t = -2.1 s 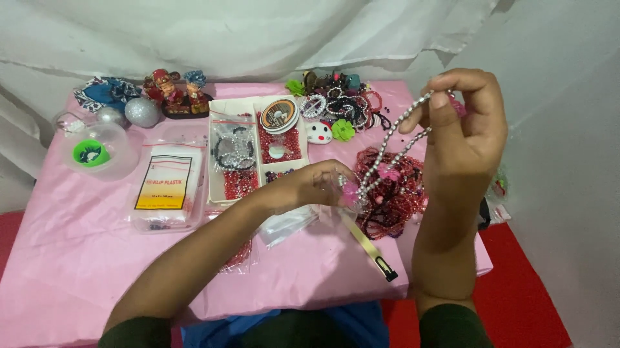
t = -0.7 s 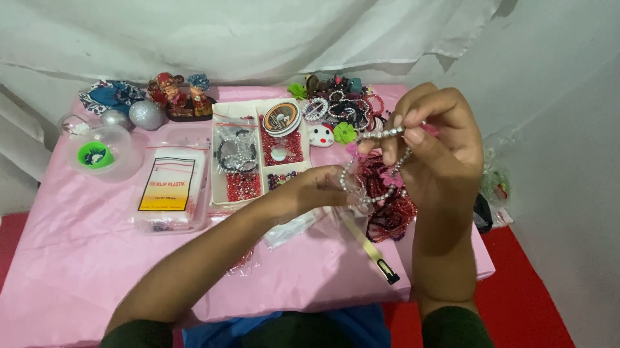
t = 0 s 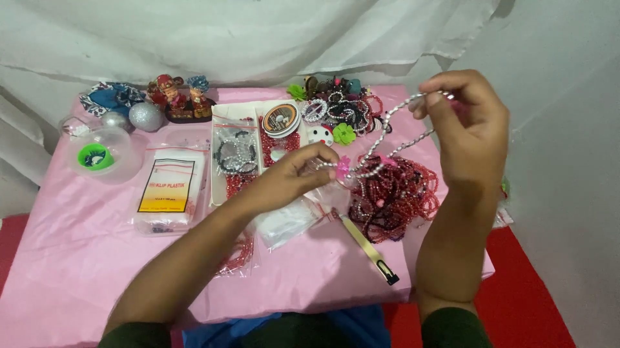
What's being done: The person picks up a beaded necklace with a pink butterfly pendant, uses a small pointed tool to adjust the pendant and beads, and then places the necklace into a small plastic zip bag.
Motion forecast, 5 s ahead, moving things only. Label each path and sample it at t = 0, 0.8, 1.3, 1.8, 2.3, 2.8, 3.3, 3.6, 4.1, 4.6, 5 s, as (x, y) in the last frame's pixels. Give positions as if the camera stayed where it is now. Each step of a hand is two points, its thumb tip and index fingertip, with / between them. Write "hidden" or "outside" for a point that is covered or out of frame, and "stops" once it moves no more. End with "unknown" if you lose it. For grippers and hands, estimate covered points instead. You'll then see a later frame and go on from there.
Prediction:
silver bead necklace with pink charms: (378, 150) (320, 178) (326, 170) (331, 173) (326, 178) (323, 183) (298, 172) (291, 160) (319, 154) (325, 160) (325, 161)
small clear zip bag: (322, 191) (291, 188) (302, 177) (291, 179) (294, 175) (295, 193) (261, 167) (263, 162) (263, 188) (276, 180) (293, 190)
left hand: (334, 175)/(339, 170) (300, 171)/(302, 164) (309, 189)/(304, 153) (297, 167)/(303, 151) (298, 166)/(304, 145) (310, 177)/(313, 162) (262, 143)/(265, 127) (262, 141)/(257, 137) (278, 179)/(288, 160) (288, 162)/(303, 151) (297, 174)/(308, 151)
right hand: (434, 92)/(424, 89) (318, 201)/(313, 172) (330, 167)/(318, 140) (342, 152)/(319, 131) (335, 163)/(322, 153) (321, 159)/(304, 151) (294, 193)/(285, 187) (289, 199)/(265, 173) (341, 156)/(324, 141) (330, 180)/(320, 161) (331, 164)/(320, 158)

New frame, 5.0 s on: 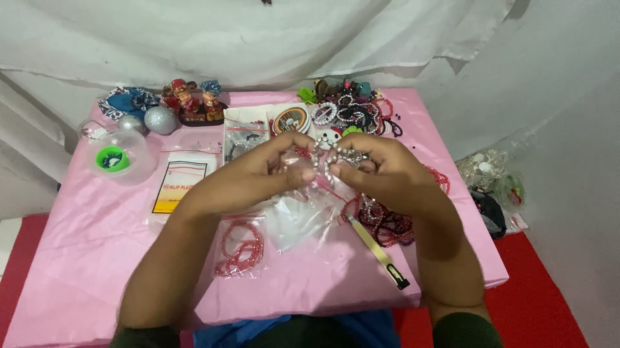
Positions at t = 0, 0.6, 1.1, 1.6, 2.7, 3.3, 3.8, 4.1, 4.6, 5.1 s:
silver bead necklace with pink charms: (334, 162) (336, 160) (325, 177) (324, 184) (318, 180) (334, 165) (335, 166) (334, 175) (324, 168) (311, 150)
small clear zip bag: (302, 191) (304, 189) (303, 188) (308, 187) (302, 185) (303, 180) (309, 180) (310, 182) (298, 178) (279, 163)
left hand: (307, 175)/(317, 152) (313, 180)/(319, 155) (319, 185)/(327, 158) (324, 193)/(333, 156) (317, 171)/(331, 150) (316, 170)/(329, 143) (315, 170)/(327, 139) (318, 177)/(326, 144) (315, 163)/(324, 142) (292, 141)/(297, 114)
right hand: (340, 166)/(330, 160) (347, 149)/(330, 139) (328, 173)/(308, 165) (334, 186)/(314, 185) (327, 167)/(312, 166) (349, 160)/(338, 146) (348, 151)/(343, 148) (343, 154)/(337, 156) (334, 159)/(337, 123) (333, 168)/(319, 157)

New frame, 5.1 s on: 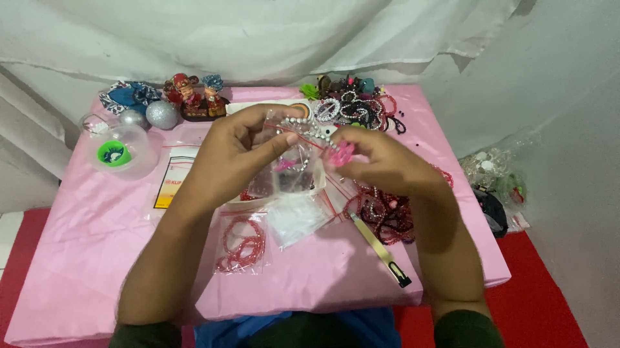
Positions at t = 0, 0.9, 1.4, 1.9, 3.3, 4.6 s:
silver bead necklace with pink charms: (315, 147) (331, 157) (335, 169) (341, 166) (339, 161) (349, 162)
small clear zip bag: (283, 159) (304, 181) (293, 185) (305, 188) (312, 174) (325, 185)
left hand: (296, 137)/(301, 110) (310, 159)/(316, 143) (310, 157)/(315, 148) (311, 156)/(317, 149) (329, 171)/(323, 139) (324, 177)/(330, 165)
right hand: (336, 165)/(323, 154) (368, 139)/(351, 126) (365, 168)/(344, 161) (367, 164)/(351, 151) (356, 169)/(346, 155) (373, 150)/(367, 143)

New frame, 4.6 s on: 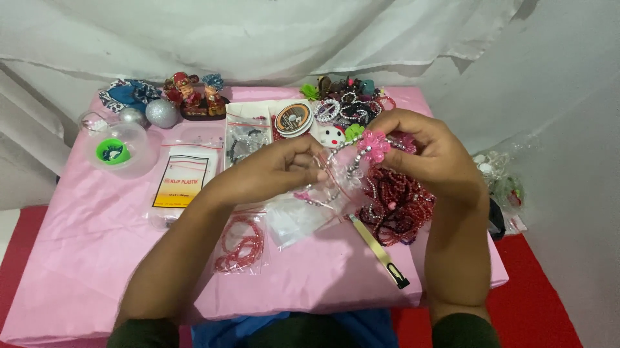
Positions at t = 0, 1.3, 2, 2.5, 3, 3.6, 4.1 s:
silver bead necklace with pink charms: (349, 162) (341, 170) (343, 170) (342, 170) (339, 170) (339, 171) (336, 165)
small clear zip bag: (325, 186) (324, 194) (327, 196) (330, 194) (326, 192) (316, 191) (312, 189)
left hand: (324, 177)/(330, 166) (328, 186)/(334, 171) (327, 189)/(333, 173) (324, 183)/(329, 164) (328, 185)/(327, 155) (318, 172)/(317, 146) (322, 174)/(326, 145)
right hand: (373, 150)/(368, 144) (355, 170)/(343, 153) (355, 160)/(346, 151) (354, 157)/(347, 146) (349, 162)/(341, 156) (349, 166)/(339, 159) (353, 159)/(342, 145)

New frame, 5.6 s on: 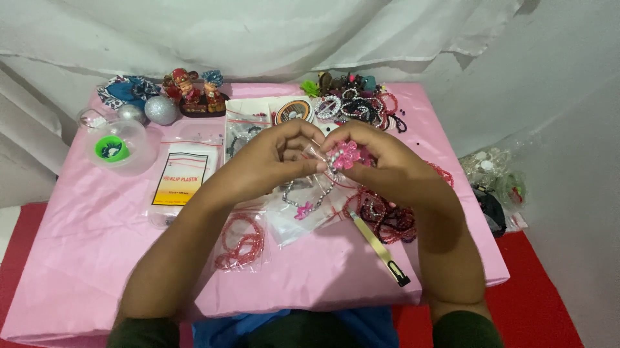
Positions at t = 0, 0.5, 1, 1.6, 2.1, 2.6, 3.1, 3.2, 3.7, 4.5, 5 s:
silver bead necklace with pink charms: (329, 172) (330, 173) (333, 174) (345, 168) (338, 174) (330, 166) (332, 171) (335, 170) (348, 170) (341, 169) (336, 169)
small clear zip bag: (308, 189) (311, 184) (314, 185) (335, 183) (315, 193) (300, 185) (300, 186) (301, 182) (316, 183) (315, 188) (311, 188)
left hand: (322, 167)/(326, 142) (322, 169)/(326, 141) (326, 170)/(329, 143) (325, 184)/(336, 151) (320, 171)/(331, 136) (322, 157)/(318, 107) (328, 166)/(329, 118) (330, 164)/(325, 119) (330, 185)/(323, 181) (331, 186)/(331, 176) (328, 180)/(333, 181)
right hand: (341, 164)/(321, 150) (343, 156)/(331, 146) (343, 160)/(332, 152) (349, 151)/(343, 146) (345, 159)/(339, 156) (340, 163)/(330, 142) (321, 174)/(324, 174) (323, 169)/(324, 169) (352, 161)/(346, 153) (356, 158)/(351, 141) (347, 160)/(336, 153)

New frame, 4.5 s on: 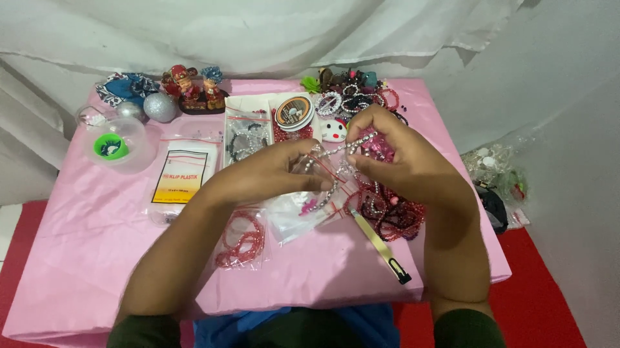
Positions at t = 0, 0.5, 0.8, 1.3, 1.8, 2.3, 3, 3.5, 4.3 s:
silver bead necklace with pink charms: (341, 166) (336, 166) (338, 160) (336, 165) (335, 165) (335, 163) (330, 157) (328, 159) (325, 167)
small clear zip bag: (315, 186) (311, 186) (309, 184) (308, 188) (308, 188) (308, 182) (304, 172) (304, 176) (306, 185)
left hand: (332, 184)/(331, 173) (329, 178)/(333, 178) (329, 170)/(341, 162) (329, 178)/(342, 174) (321, 180)/(330, 179) (327, 172)/(341, 165) (318, 165)/(328, 152) (314, 165)/(325, 155) (327, 166)/(330, 168)
right hand: (357, 156)/(352, 138) (347, 158)/(336, 151) (354, 155)/(352, 123) (342, 156)/(333, 135) (350, 155)/(337, 140) (353, 148)/(343, 126) (357, 148)/(343, 136) (351, 158)/(339, 133) (343, 146)/(337, 138)

